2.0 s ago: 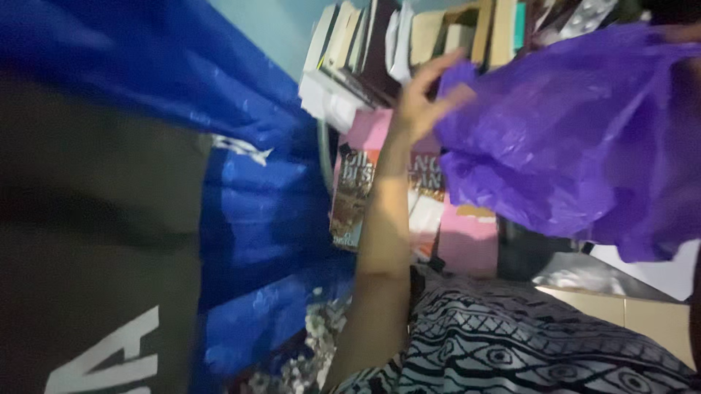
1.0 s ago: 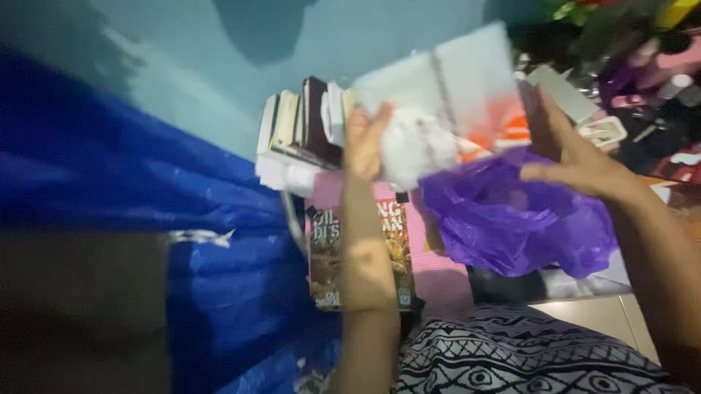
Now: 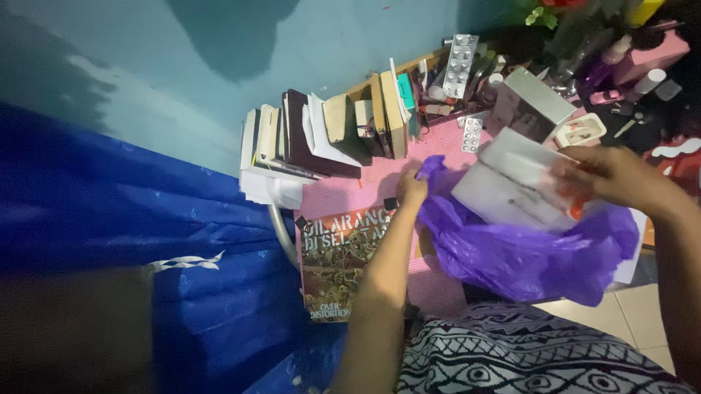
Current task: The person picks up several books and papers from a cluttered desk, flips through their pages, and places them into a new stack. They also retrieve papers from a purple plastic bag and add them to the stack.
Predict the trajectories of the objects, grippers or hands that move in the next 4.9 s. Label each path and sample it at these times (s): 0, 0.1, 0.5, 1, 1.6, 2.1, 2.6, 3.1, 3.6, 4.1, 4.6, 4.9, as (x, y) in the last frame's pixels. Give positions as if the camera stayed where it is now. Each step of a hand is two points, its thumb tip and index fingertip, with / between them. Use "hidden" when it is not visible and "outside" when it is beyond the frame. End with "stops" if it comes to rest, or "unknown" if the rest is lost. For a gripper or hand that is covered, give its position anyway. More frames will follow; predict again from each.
purple plastic bag: (526, 254) (534, 250) (516, 213) (442, 200) (458, 209) (502, 207) (676, 149) outside outside outside outside outside
white and orange plastic packet: (519, 183) (523, 189) (498, 185) (463, 179) hidden hidden hidden hidden hidden hidden hidden hidden
left hand: (427, 171)/(419, 170) (432, 162)/(426, 159) (397, 143)/(402, 133) (334, 145)/(341, 135) (425, 220)/(393, 159) (471, 214)/(465, 193) (595, 162)/(583, 145) outside outside outside outside outside
right hand: (561, 171)/(554, 166) (558, 179)/(551, 164) (519, 215)/(507, 205) (509, 233)/(537, 142) (491, 186)/(482, 189) (531, 210)/(515, 196) (613, 264)/(660, 199) outside outside outside outside outside

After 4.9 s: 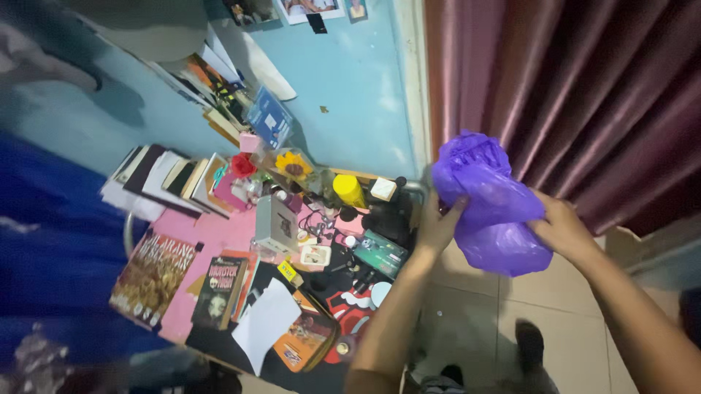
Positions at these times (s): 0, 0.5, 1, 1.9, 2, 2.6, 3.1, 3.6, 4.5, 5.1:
purple plastic bag: (490, 204) (482, 159) (451, 168) (334, 177) hidden hidden hidden hidden hidden hidden
Monster High book: (220, 291) (220, 291) (220, 291) (220, 291) (220, 291) (220, 291) (220, 291) (220, 291) (220, 291) (183, 292)
left hand: (466, 200)/(456, 180) (454, 174)/(429, 156) (440, 188)/(418, 179) (393, 271)/(374, 268) (377, 282)/(358, 278) outside outside outside (119, 351)/(129, 344) (153, 302)/(148, 290)
right hand: (525, 216)/(515, 190) (516, 157)/(501, 134) (460, 156)/(448, 144) (349, 194)/(361, 190) (376, 209)/(371, 210) outside outside outside (124, 352)/(133, 358) (152, 314)/(175, 293)

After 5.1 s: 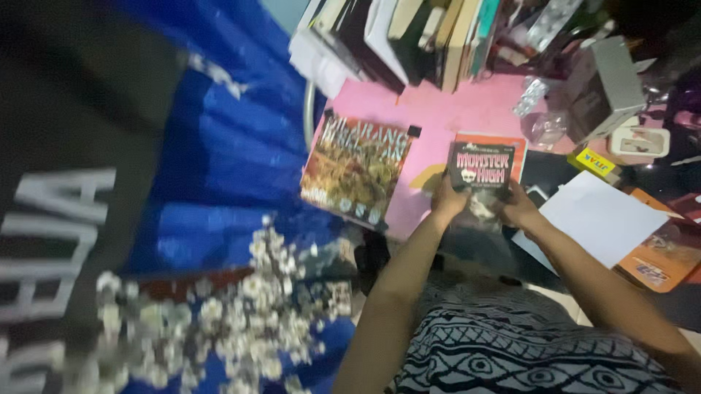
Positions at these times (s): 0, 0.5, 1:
Monster High book: (482, 181) (514, 156) (552, 40)
left hand: (472, 186)/(447, 169) (501, 144)/(498, 142) (508, 21)/(520, 15)
right hand: (490, 203)/(508, 181) (518, 163)/(558, 137) (468, 179)/(473, 145)

